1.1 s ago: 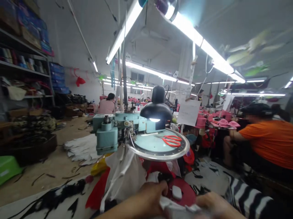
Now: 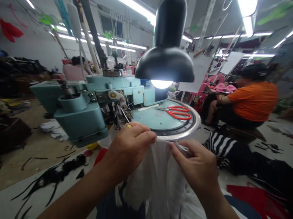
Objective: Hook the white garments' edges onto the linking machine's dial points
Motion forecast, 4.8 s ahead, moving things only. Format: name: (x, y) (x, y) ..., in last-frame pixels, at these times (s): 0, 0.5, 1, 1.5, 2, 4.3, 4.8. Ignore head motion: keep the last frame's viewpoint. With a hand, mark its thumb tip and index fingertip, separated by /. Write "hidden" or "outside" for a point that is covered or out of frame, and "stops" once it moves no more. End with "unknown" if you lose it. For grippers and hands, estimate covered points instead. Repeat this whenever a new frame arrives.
white garment: (159, 173) (161, 179) (161, 182) (161, 184) (161, 184) (164, 177) (153, 181)
left hand: (153, 138)/(156, 138) (155, 144)/(158, 141) (156, 143)/(158, 143) (157, 146)/(159, 141) (156, 144)/(160, 140) (164, 142)/(164, 143) (154, 142)/(158, 137)
right hand: (172, 144)/(174, 148) (174, 145)/(175, 146) (174, 146)/(176, 145) (173, 145)/(175, 145) (172, 143)/(174, 143) (173, 140)/(167, 140) (169, 146)/(169, 149)

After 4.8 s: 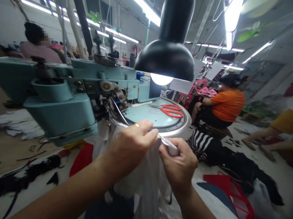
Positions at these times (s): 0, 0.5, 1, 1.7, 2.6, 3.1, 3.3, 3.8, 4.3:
white garment: (149, 179) (141, 149) (134, 150) (131, 150) (133, 149) (131, 148) (130, 147) (133, 146) (133, 146)
left hand: (151, 139)/(154, 135) (165, 153)/(164, 143) (159, 151)/(160, 145) (159, 147)/(159, 144) (157, 146)/(156, 143) (152, 145)/(152, 143) stops
right hand: (164, 144)/(164, 146) (167, 142)/(164, 146) (166, 141)/(158, 143) (165, 141)/(163, 144) (163, 139)/(161, 139) stops

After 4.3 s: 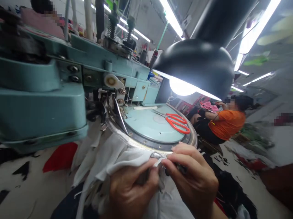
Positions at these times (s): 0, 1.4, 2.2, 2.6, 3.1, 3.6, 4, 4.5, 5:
white garment: (130, 163) (150, 193) (149, 204) (147, 206) (150, 206) (147, 198) (148, 197) (150, 199) (150, 200)
left hand: (154, 165)/(155, 162) (143, 167)/(152, 161) (148, 151)/(149, 154) (140, 157)/(143, 151) (151, 163)/(154, 159) (149, 161)/(150, 161) (146, 162)/(147, 160) (151, 167)/(153, 162) (152, 164)/(154, 161)
right hand: (167, 160)/(168, 160) (163, 159)/(169, 162) (162, 159)/(168, 160) (163, 160)/(168, 161) (163, 161)/(168, 161) (161, 160)/(168, 160) (160, 160)/(164, 156) (163, 161)/(161, 159) (164, 161)/(161, 161)

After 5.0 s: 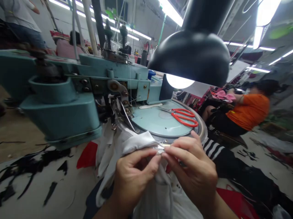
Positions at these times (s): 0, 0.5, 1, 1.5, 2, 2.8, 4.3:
white garment: (158, 186) (159, 184) (159, 183) (156, 181) (157, 183) (163, 182) (164, 189)
left hand: (158, 156)/(160, 153) (158, 155)/(160, 154) (157, 154)/(160, 151) (150, 155)/(153, 154) (151, 155)/(158, 150) (156, 156)/(162, 149) (168, 154)/(173, 151)
right hand: (169, 153)/(166, 153) (170, 152)/(166, 153) (168, 152)/(165, 150) (165, 151)/(165, 151) (167, 151)/(166, 150) (178, 159)/(176, 155) (169, 153)/(166, 156)

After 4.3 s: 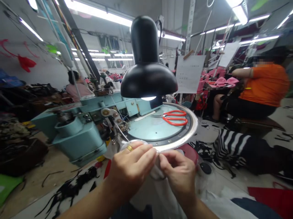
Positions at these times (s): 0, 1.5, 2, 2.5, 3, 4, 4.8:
white garment: (155, 186) (155, 188) (149, 201) (145, 190) (141, 185) (141, 181) (145, 194)
left hand: (154, 156)/(157, 153) (156, 145)/(156, 149) (142, 155)/(138, 152) (141, 166)/(140, 162) (135, 158)/(135, 156) (134, 158)/(135, 157) (144, 158)/(146, 158)
right hand: (160, 155)/(159, 158) (159, 150)/(163, 168) (151, 162)/(146, 170) (147, 155)/(144, 167) (146, 160)/(142, 161) (148, 165)/(145, 162) (148, 162)/(145, 160)

